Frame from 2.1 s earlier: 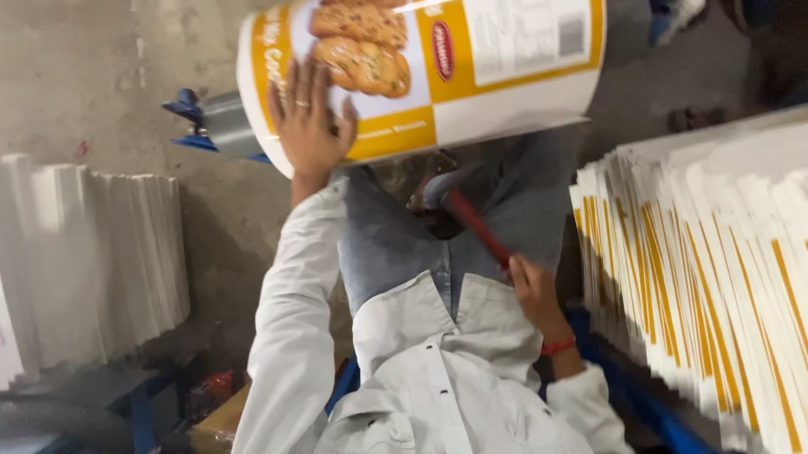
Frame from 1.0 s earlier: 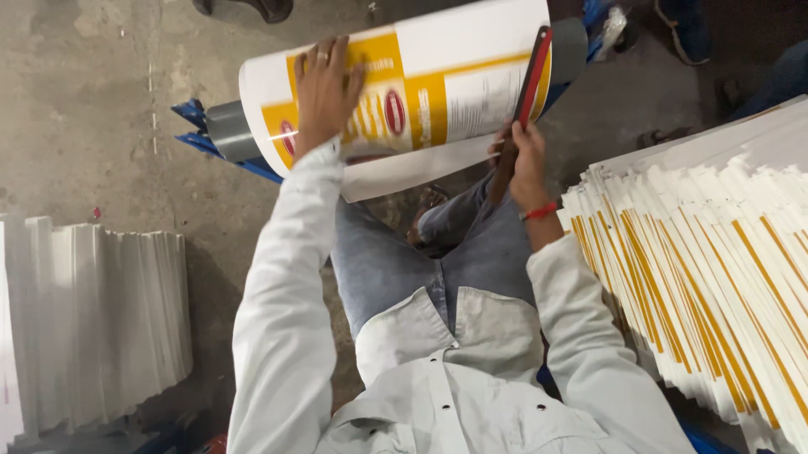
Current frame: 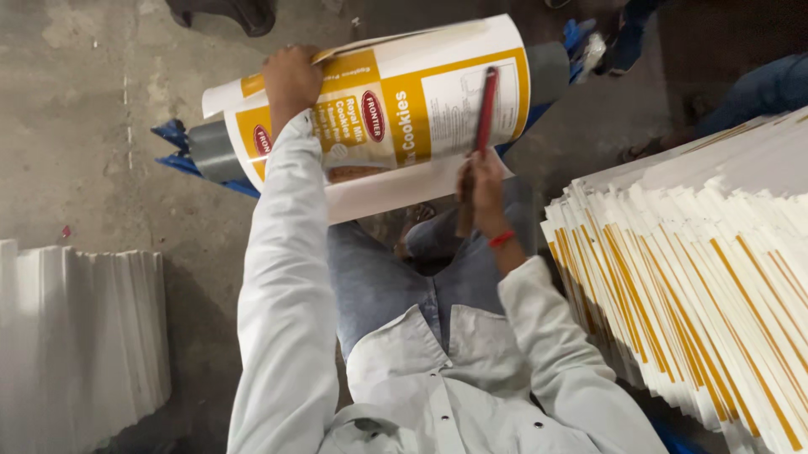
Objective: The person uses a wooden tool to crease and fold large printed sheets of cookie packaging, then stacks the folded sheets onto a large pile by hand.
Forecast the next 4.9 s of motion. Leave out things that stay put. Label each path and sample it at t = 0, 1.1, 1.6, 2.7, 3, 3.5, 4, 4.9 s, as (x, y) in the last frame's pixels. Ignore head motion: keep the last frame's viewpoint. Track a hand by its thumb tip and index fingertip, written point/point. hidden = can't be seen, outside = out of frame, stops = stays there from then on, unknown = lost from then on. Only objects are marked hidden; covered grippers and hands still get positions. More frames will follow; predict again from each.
red blade tool with wooden handle: (477, 154) (448, 180) (376, 234) (474, 133) (453, 158) (512, 102) (417, 183) (423, 194)
bundle of printed cookie packaging sheets: (360, 53) (356, 78) (371, 82) (345, 57) (358, 83) (341, 73) (347, 87) (347, 96)
left hand: (308, 59)/(312, 46) (335, 94)/(323, 71) (356, 128)/(359, 80) (321, 90)/(316, 57) (343, 129)/(335, 85) (312, 94)/(311, 66) (319, 138)/(309, 93) (319, 141)/(308, 106)
right hand: (476, 152)/(468, 157) (438, 164)/(435, 170) (358, 232)/(352, 229) (469, 130)/(469, 141) (457, 134)/(451, 140) (509, 92)/(508, 98) (404, 171)/(410, 185) (407, 174)/(411, 189)

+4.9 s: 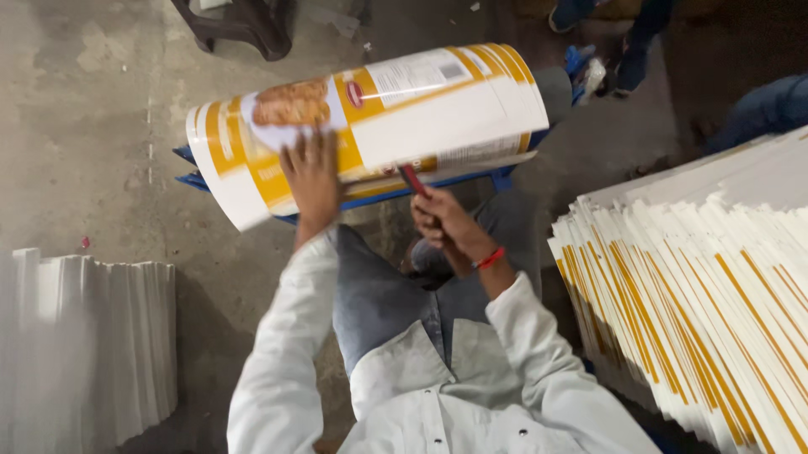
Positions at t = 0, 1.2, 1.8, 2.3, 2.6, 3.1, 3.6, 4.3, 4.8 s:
red blade tool with wooden handle: (434, 214) (522, 151) (428, 231) (469, 191) (518, 141) (434, 186) (468, 188) (487, 161) (483, 148)
roll of printed cookie packaging on grey core: (389, 145) (396, 152) (389, 156) (389, 143) (393, 146) (392, 146) (400, 161) (395, 152) (389, 149)
bundle of printed cookie packaging sheets: (364, 120) (362, 113) (363, 126) (347, 100) (354, 111) (360, 103) (365, 133) (360, 120) (340, 101)
left hand: (335, 162)/(326, 128) (339, 149)/(325, 113) (335, 174)/(326, 139) (326, 109)/(319, 100) (337, 133)/(320, 103) (336, 142)/(317, 103) (345, 170)/(339, 140) (338, 157)/(327, 125) (314, 122)/(307, 106)
right hand: (419, 195)/(423, 210) (522, 140)/(515, 148) (423, 207)/(421, 218) (470, 180)/(468, 191) (519, 134)/(514, 142) (440, 180)/(443, 193) (476, 154)/(472, 168) (492, 143)/(488, 156) (483, 143)/(481, 156)

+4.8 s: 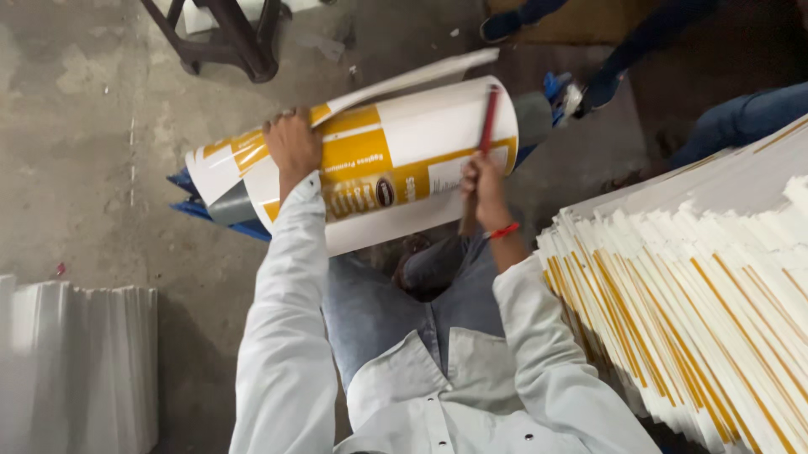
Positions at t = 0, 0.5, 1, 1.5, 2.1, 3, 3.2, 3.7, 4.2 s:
red blade tool with wooden handle: (481, 159) (435, 208) (475, 164) (480, 168) (410, 242) (441, 378) stops
roll of printed cookie packaging on grey core: (384, 158) (400, 156) (384, 163) (382, 166) (382, 175) (407, 206) (414, 210) (405, 188) (404, 189)
bundle of printed cookie packaging sheets: (335, 111) (351, 136) (342, 134) (336, 121) (343, 149) (340, 163) (342, 160) (339, 159) (371, 148)
left hand: (309, 131)/(302, 116) (332, 178)/(323, 147) (327, 159)/(310, 127) (319, 139)/(307, 122) (335, 195)/(322, 167) (314, 178)/(313, 160) (321, 181)/(319, 160) (315, 185)/(315, 160) (349, 188)/(350, 165)
right hand: (476, 153)/(475, 165) (428, 195)/(428, 207) (473, 146)/(470, 156) (477, 156)/(478, 168) (407, 208)/(410, 219) (457, 269)/(457, 264) (412, 213)/(417, 217) (390, 208)/(391, 208) (378, 218)/(371, 220)

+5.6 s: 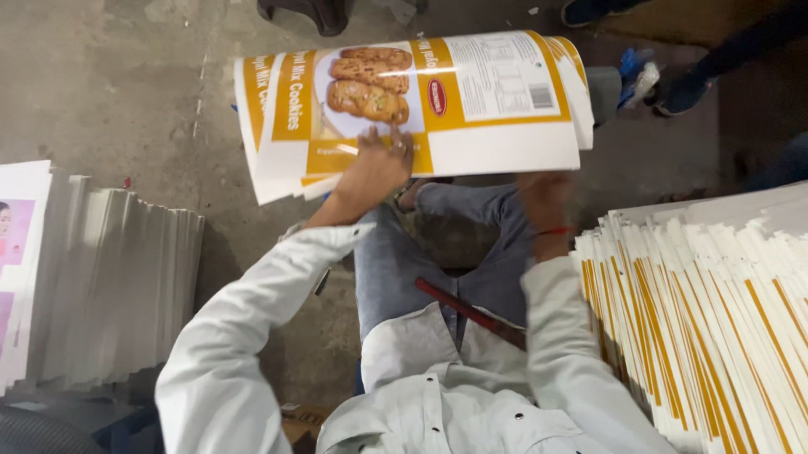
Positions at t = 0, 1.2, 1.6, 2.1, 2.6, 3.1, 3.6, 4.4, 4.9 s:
bundle of printed cookie packaging sheets: (414, 111) (463, 140) (450, 125) (387, 144) (395, 136) (394, 150) (398, 133) (475, 82) (473, 58)
left hand: (393, 160)/(401, 133) (263, 149)/(307, 137) (355, 189)/(345, 176) (288, 220)/(287, 206) (282, 216)/(288, 208) (300, 214)/(299, 214) (267, 153)/(249, 134) (451, 151)/(454, 149) (450, 162)/(447, 154)
right hand: (565, 157)/(540, 143) (593, 146)/(589, 124) (484, 207)/(481, 187) (506, 223)/(549, 186) (545, 127)/(582, 77) (538, 171)/(557, 157) (535, 117)/(535, 96) (456, 113)/(458, 71) outside

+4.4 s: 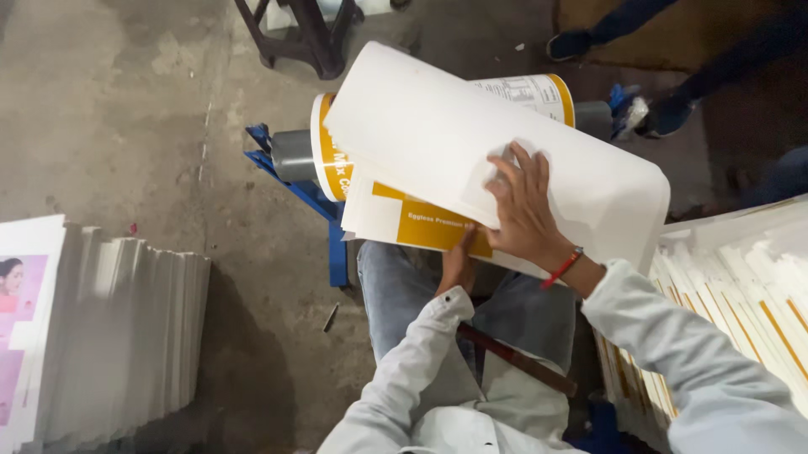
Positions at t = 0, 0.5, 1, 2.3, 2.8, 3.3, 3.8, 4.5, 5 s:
bundle of printed cookie packaging sheets: (492, 170) (491, 150) (527, 191) (489, 227) (485, 206) (422, 250) outside outside outside
left hand: (467, 227)/(470, 222) (473, 252)/(467, 240) (450, 128)/(400, 96) (334, 274)/(323, 249) (364, 275)/(351, 252) (308, 384)/(283, 363) outside outside outside
right hand: (481, 214)/(483, 179) (522, 79)/(526, 32) (588, 221)/(619, 173) (621, 279)/(640, 252) (590, 281)/(596, 263) (569, 308)/(577, 286) (338, 434)/(334, 392) outside outside

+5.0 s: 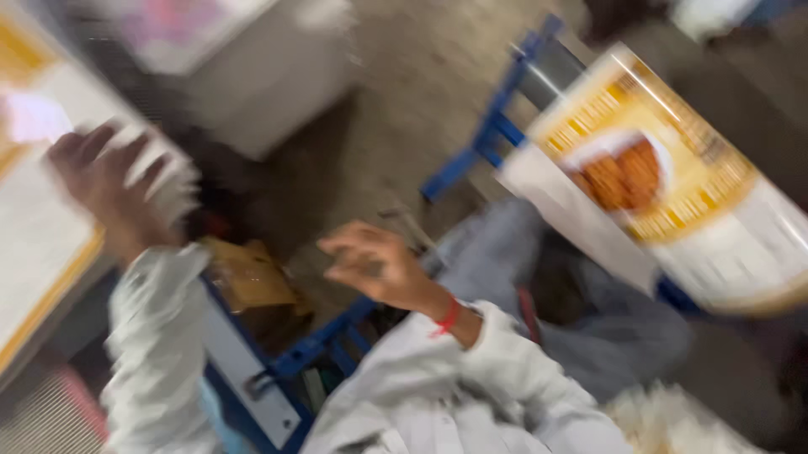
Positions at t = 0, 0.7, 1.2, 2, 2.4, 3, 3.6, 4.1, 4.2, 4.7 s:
red blade tool with wooden handle: (529, 318) (529, 318) (529, 318) (588, 315) (713, 243) (576, 212) (706, 236) (602, 234) (634, 224) (702, 245)
roll of printed cookie packaging on grey core: (675, 183) (675, 183) (675, 183) (670, 108) (679, 116) (701, 112) (664, 120) (685, 116) (681, 107) (679, 115)
left hand: (118, 169)/(84, 155) (436, 144)/(440, 147) (480, 124)/(488, 128) (610, 61)/(600, 51) (618, 82)/(612, 64) (601, 136)/(627, 86) (591, 112)/(614, 78) (584, 144)/(621, 82) (591, 100)/(623, 62) (582, 108)/(613, 70)
right hand: (336, 268)/(332, 249) (461, 265)/(473, 259) (484, 281)/(488, 281) (592, 334)/(584, 323) (718, 238)/(711, 235) (607, 188)/(594, 198) (725, 228)/(709, 228) (636, 203)/(620, 210) (649, 213)/(633, 220) (727, 234)/(709, 233)

